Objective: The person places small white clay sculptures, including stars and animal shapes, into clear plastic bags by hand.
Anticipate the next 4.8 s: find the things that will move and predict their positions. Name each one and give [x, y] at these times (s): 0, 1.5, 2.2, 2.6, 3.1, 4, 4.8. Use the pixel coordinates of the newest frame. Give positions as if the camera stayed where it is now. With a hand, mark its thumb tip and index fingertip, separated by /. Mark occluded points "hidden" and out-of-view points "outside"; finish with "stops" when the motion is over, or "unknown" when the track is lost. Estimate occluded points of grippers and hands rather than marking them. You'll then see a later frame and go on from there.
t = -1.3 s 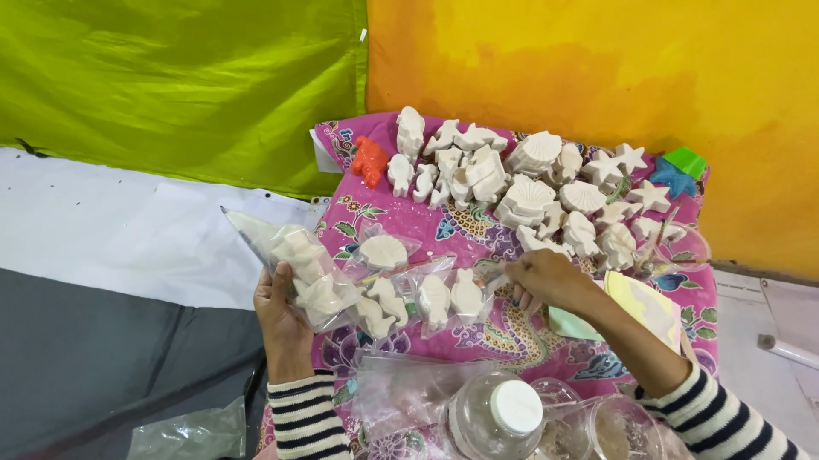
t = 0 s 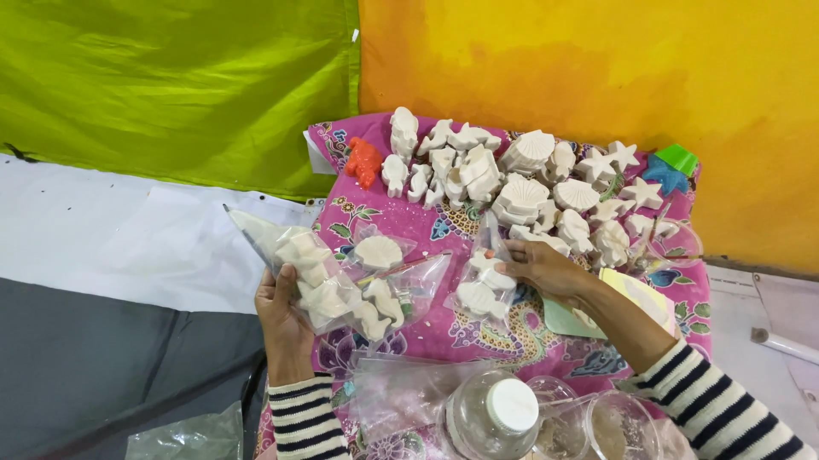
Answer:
clear bag with clay animals and red brush: [390, 299] [390, 299] [392, 298] [392, 297] [419, 295] [433, 267] [432, 277]
right hand: [500, 269]/[496, 248] [441, 272]/[436, 256] [438, 251]/[441, 238] [427, 248]/[426, 250] [446, 232]/[440, 238] [438, 214]/[444, 219] [396, 264]/[402, 220]

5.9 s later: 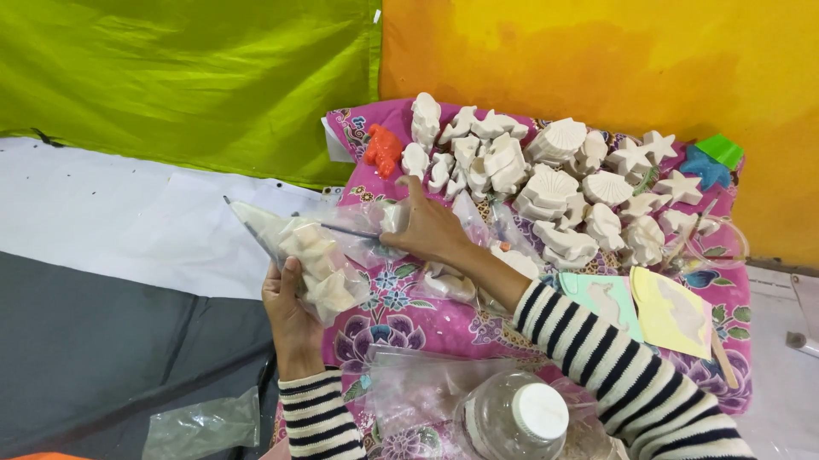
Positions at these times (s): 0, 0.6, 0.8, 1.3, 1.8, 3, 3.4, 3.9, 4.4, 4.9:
clear bag with white clay stars: [312, 262] [313, 259] [317, 260] [328, 259] stops
clear bag with clay shell and blue brush: [377, 226] [389, 236] [392, 237] [392, 240] [399, 246] [402, 243] [406, 240] [409, 236] [409, 237] [410, 248]
left hand: [293, 259]/[290, 246] [300, 256]/[289, 246] [304, 257]/[294, 246] [317, 256]/[307, 244] [320, 259]/[309, 247] stops
right hand: [373, 240]/[397, 195] [398, 232]/[424, 226] [409, 250]/[399, 204] [410, 263]/[414, 236] [389, 204]/[382, 189] [416, 188]/[410, 195] [426, 189]/[421, 179] [438, 175]/[441, 174] [432, 168]/[441, 176] [447, 180]/[453, 186]

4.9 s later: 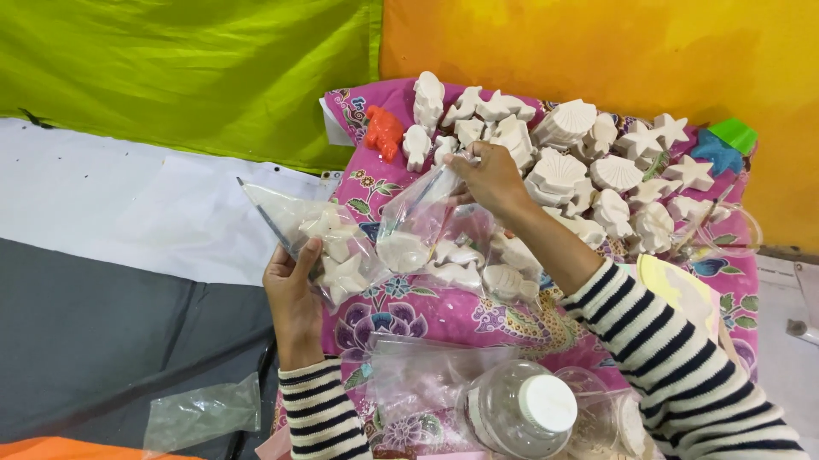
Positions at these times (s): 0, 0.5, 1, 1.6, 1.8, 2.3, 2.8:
clear bag with white clay stars: [326, 244] [326, 245] [326, 245] [330, 247] [334, 249] [339, 243] [392, 212]
clear bag with clay shell and blue brush: [411, 230] [411, 226] [411, 226] [410, 226] [409, 226] [415, 226] [559, 149]
left hand: [315, 244]/[304, 232] [315, 243]/[304, 232] [317, 244]/[305, 233] [326, 243]/[314, 235] [331, 245]/[317, 236] [338, 241]/[324, 236] [394, 209]/[379, 196]
right hand: [451, 158]/[456, 165] [446, 182]/[445, 165] [450, 176]/[462, 150] [449, 174]/[439, 161] [447, 174]/[445, 162] [454, 166]/[455, 163] [647, 90]/[655, 90]

